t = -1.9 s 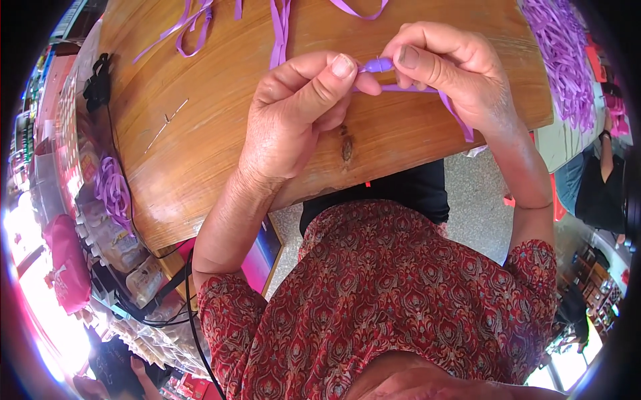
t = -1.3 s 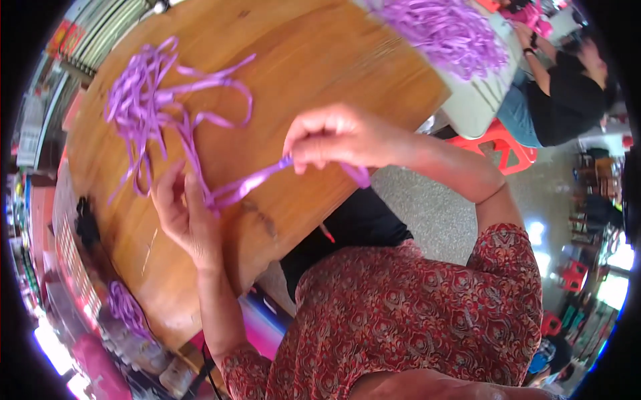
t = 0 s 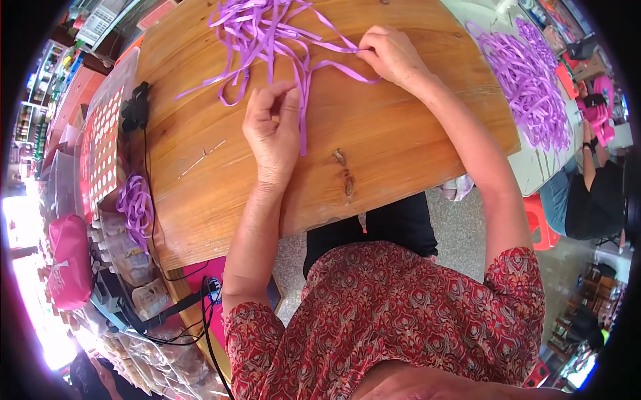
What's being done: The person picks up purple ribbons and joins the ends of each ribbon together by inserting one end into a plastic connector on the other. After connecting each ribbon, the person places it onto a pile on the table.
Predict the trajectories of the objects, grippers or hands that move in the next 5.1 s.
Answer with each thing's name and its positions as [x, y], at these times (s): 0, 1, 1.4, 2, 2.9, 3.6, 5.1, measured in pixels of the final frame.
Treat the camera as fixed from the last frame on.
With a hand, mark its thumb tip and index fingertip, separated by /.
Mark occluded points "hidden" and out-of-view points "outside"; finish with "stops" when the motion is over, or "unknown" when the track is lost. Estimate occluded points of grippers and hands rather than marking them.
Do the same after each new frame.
purple ribbon with connector: [339, 50] [377, 102] [333, 85] [325, 100] [320, 114] [340, 114] [325, 130]
left hand: [295, 93]/[291, 87] [382, 108]/[380, 100] [257, 103]/[255, 100] [392, 82]/[407, 90] [405, 85]/[403, 60] [401, 102]/[402, 98] [397, 104]/[397, 91]
right hand: [360, 51]/[362, 44] [416, 93]/[400, 77] [456, 91]/[447, 82] [418, 97]/[413, 83] [425, 100]/[419, 87] [486, 119]/[500, 109] [421, 106]/[415, 84]

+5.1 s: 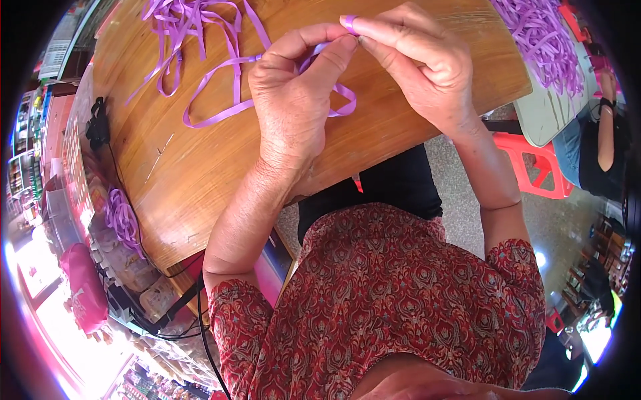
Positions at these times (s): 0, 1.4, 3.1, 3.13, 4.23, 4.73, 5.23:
left hand: [347, 44]/[345, 27] [359, 43]/[364, 37] [338, 49]/[350, 41] [338, 49]/[350, 40] [334, 46]/[352, 39] [346, 56]/[349, 49] [342, 53]/[346, 48]
right hand: [380, 41]/[360, 10] [411, 98]/[409, 63] [381, 43]/[361, 45] [379, 44]/[360, 45] [382, 44]/[374, 30] [412, 66]/[409, 59] [401, 35]/[400, 24]

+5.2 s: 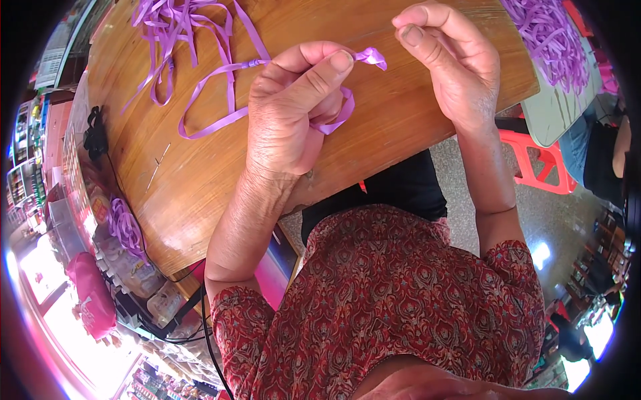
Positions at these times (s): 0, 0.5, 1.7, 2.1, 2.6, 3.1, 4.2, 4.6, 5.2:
purple ribbon with connector: [245, 111] [237, 117] [302, 119] [238, 116] [260, 81] [283, 113] [229, 123] stops
left hand: [338, 59]/[343, 54] [341, 58]/[340, 55] [323, 55]/[322, 51] [338, 63]/[339, 60] [278, 41]/[278, 39] [294, 45]/[285, 36] [328, 49]/[323, 40] [325, 56]/[324, 48] [322, 55]/[326, 51]
right hand: [403, 37]/[400, 25] [377, 67]/[381, 46] [413, 72]/[404, 49] [382, 87]/[394, 83] [436, 77]/[442, 72] [381, 50]/[360, 11] [349, 53]/[334, 22] [344, 72]/[318, 48] [368, 73]/[336, 42]

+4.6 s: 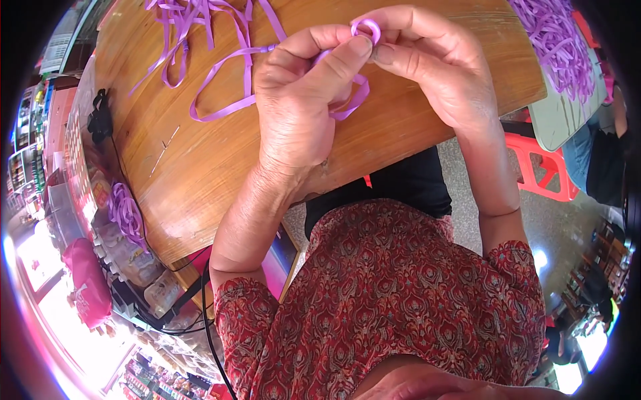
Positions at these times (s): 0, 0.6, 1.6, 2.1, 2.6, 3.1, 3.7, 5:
left hand: [355, 43]/[354, 35] [349, 43]/[352, 40] [342, 36]/[357, 31] [348, 40]/[352, 32] [372, 49]/[367, 33] [362, 56]/[360, 44] [367, 61]/[365, 53] [104, 52]/[111, 29]
right hand: [381, 57]/[359, 31] [398, 63]/[372, 29] [377, 33]/[368, 37] [385, 44]/[380, 23] [415, 55]/[419, 52] [423, 36]/[418, 2] [411, 77]/[399, 35] [348, 134]/[340, 116]

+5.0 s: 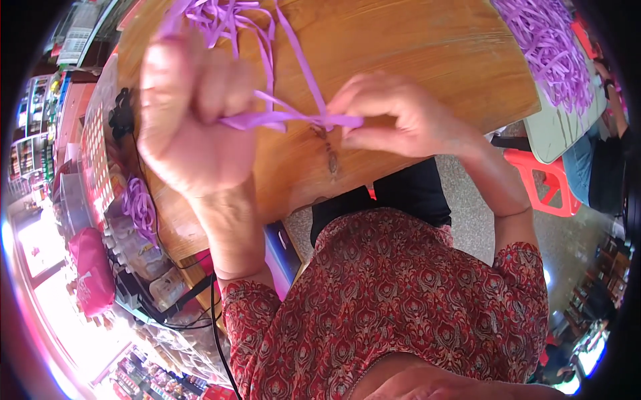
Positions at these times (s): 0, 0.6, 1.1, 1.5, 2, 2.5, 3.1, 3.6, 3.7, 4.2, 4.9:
purple ribbon with connector: [270, 118] [296, 75] [300, 83] [391, 92] [347, 32] [286, 77] [277, 78] [273, 80] [269, 80] [276, 79] [278, 84]
left hand: [161, 57]/[170, 40] [150, 96]/[148, 93] [381, 68]/[377, 39] [387, 85]/[390, 80] [240, 63]/[243, 48] [365, 61]/[375, 57] [370, 66]/[372, 60] [372, 71]/[372, 64] [368, 69]/[367, 64] [368, 62]/[366, 52] [364, 61]/[366, 53]
right hand: [352, 145]/[345, 129] [418, 68]/[409, 69] [388, 72]/[386, 77] [410, 66]/[410, 71] [415, 47]/[410, 40] [397, 67]/[390, 46] [426, 46]/[418, 21] [409, 67]/[403, 55] [409, 74]/[402, 65] [388, 69]/[370, 43] [381, 71]/[373, 42]

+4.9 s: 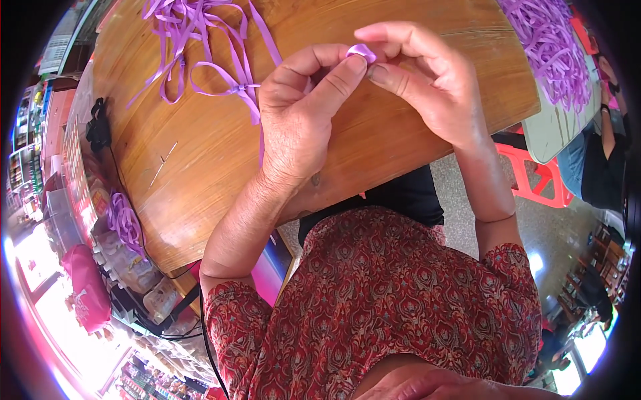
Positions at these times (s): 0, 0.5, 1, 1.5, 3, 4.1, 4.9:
purple ribbon with connector: [252, 92] [248, 88] [245, 88] [247, 87] [265, 89] [247, 92] [318, 40]
left hand: [352, 62]/[354, 52] [352, 65]/[352, 62] [360, 61]/[354, 56] [360, 62]/[357, 52] [369, 79]/[369, 59] [355, 66]/[355, 62] [311, 61]/[304, 44]
right hand: [372, 73]/[363, 39] [381, 72]/[357, 48] [377, 60]/[368, 24] [374, 58]/[374, 46] [414, 90]/[423, 90] [404, 84]/[391, 52] [527, 20]/[523, 6]

